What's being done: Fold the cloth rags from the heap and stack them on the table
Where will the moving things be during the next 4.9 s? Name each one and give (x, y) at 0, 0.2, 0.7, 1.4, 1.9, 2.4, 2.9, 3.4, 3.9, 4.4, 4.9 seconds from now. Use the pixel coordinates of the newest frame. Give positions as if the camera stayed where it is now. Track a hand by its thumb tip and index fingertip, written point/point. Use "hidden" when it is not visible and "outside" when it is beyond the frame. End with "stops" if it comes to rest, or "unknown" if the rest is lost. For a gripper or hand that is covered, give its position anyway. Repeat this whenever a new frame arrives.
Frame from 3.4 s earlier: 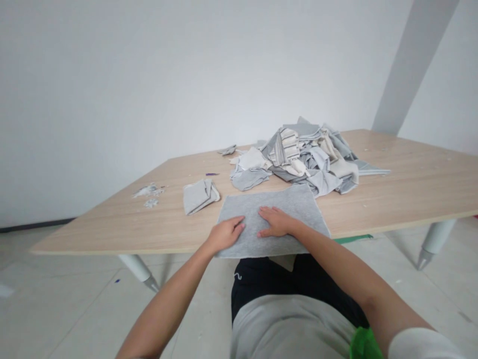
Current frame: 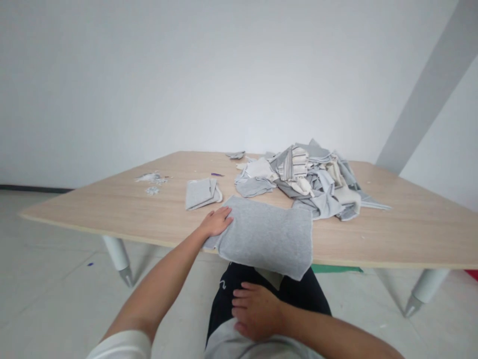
grey rectangular cloth rag: (263, 235) (264, 230) (242, 232) (238, 230) stops
left hand: (234, 217)/(233, 209) (233, 217)/(232, 209) (218, 220)/(217, 211) (266, 217)/(271, 210) (266, 216)/(269, 203) (264, 218)/(265, 220) (266, 221)/(268, 202) (265, 219)/(268, 209) (266, 215)/(268, 212) (267, 213)/(268, 213) (270, 215)/(270, 202)
right hand: (240, 321)/(240, 313) (261, 266)/(257, 255) (273, 236)/(276, 229) (256, 240)/(257, 226) (254, 255)/(258, 227) (255, 261)/(258, 226) stops

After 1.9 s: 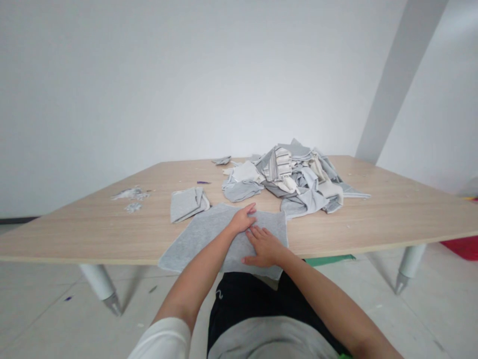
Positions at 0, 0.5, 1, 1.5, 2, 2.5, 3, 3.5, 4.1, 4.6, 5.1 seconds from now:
left hand: (255, 219)/(257, 206) (253, 222)/(255, 224) (255, 224)/(256, 205) (254, 222)/(257, 212) (255, 219)/(257, 216) (256, 217)/(257, 217) (259, 218)/(258, 205) unknown

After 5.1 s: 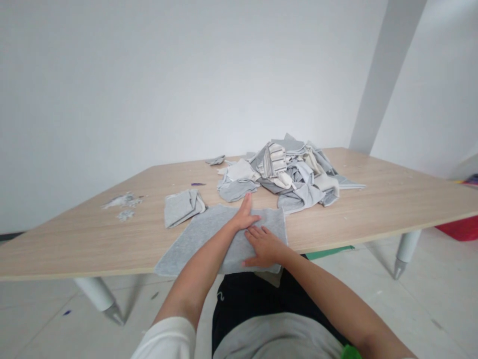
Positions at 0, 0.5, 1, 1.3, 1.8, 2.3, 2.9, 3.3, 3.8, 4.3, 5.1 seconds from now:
grey rectangular cloth rag: (224, 239) (228, 243) (236, 242) (235, 241) (255, 247) (258, 240) (258, 238) (257, 235) (250, 238) (245, 237) (252, 242)
left hand: (259, 218)/(252, 195) (189, 235)/(179, 238) (200, 233)/(201, 233) (208, 226)/(206, 226) (255, 213)/(254, 210) (256, 248)/(255, 238) (261, 278)/(263, 252) (259, 281)/(263, 252) (254, 276)/(256, 250) (255, 278)/(257, 249) (260, 280)/(258, 249)
right hand: (244, 265)/(246, 233) (244, 255)/(246, 233) (257, 255)/(255, 233) (252, 251)/(251, 231) (264, 217)/(255, 218) (266, 214)/(261, 213) (279, 214)/(289, 211) (277, 209)/(277, 214) (247, 202)/(247, 212) (265, 261)/(274, 255) (269, 274)/(270, 279)

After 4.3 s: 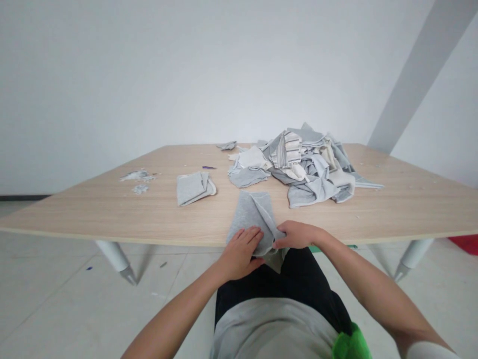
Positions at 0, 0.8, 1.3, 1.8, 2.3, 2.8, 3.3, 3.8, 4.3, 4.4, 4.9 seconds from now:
grey rectangular cloth rag: (255, 222) (263, 227) (265, 231) (264, 227) (267, 231) (268, 233) (258, 244) (271, 229) (272, 234) (275, 240) (269, 237)
left hand: (262, 262)/(265, 235) (267, 264)/(267, 235) (234, 219)/(237, 219) (244, 218)/(243, 221) (273, 234)/(276, 233) (268, 225)/(268, 226) (263, 213)/(257, 226) (220, 185)/(211, 199) (239, 203)/(236, 215) (264, 219)/(265, 223) (272, 235)/(273, 220)
right hand: (274, 248)/(283, 243) (277, 260)/(277, 265) (292, 213)/(293, 219) (287, 206)/(291, 208) (274, 218)/(270, 221) (276, 220)/(271, 218) (270, 246)/(267, 246) (319, 184)/(313, 193) (305, 205)/(302, 216) (286, 216)/(284, 229) (279, 225)/(281, 239)

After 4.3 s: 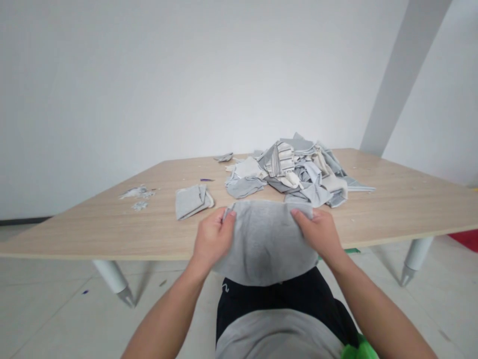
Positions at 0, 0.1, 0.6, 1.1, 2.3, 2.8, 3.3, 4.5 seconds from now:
grey rectangular cloth rag: (265, 242) (268, 248) (263, 245) (276, 256) (268, 270) stops
left hand: (233, 215)/(231, 226) (257, 228)/(259, 232) (266, 243)/(266, 229) (240, 221)/(249, 225) (272, 247)/(273, 229) (273, 249)/(273, 229) (272, 243)/(277, 237) (278, 284)/(270, 229)
right hand: (294, 212)/(293, 222) (278, 224)/(277, 236) (272, 233)/(274, 246) (303, 211)/(295, 221) (269, 242)/(273, 254) (272, 240)/(279, 257) (270, 244)/(270, 259) (274, 264)/(272, 261)

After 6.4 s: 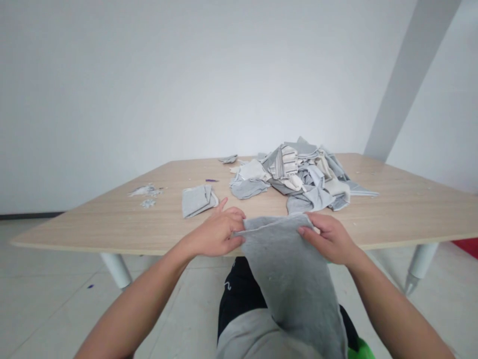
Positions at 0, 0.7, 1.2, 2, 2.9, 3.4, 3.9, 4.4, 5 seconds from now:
grey rectangular cloth rag: (291, 274) (270, 233) (264, 183) (269, 243) (269, 224) (268, 225) (268, 239) (267, 252) hidden
left hand: (243, 238)/(238, 242) (234, 199)/(226, 207) (226, 201)/(226, 197) (235, 266)/(233, 267) (248, 209)/(247, 196) (264, 238)/(261, 221) (251, 264)/(262, 256) (243, 260)/(258, 250) unknown
right hand: (301, 229)/(303, 238) (294, 195)/(291, 198) (297, 194)/(290, 194) (301, 267)/(296, 266) (291, 209)/(293, 200) (269, 241)/(269, 226) (291, 253)/(276, 245) (291, 250)/(281, 241) (288, 253)/(281, 239)

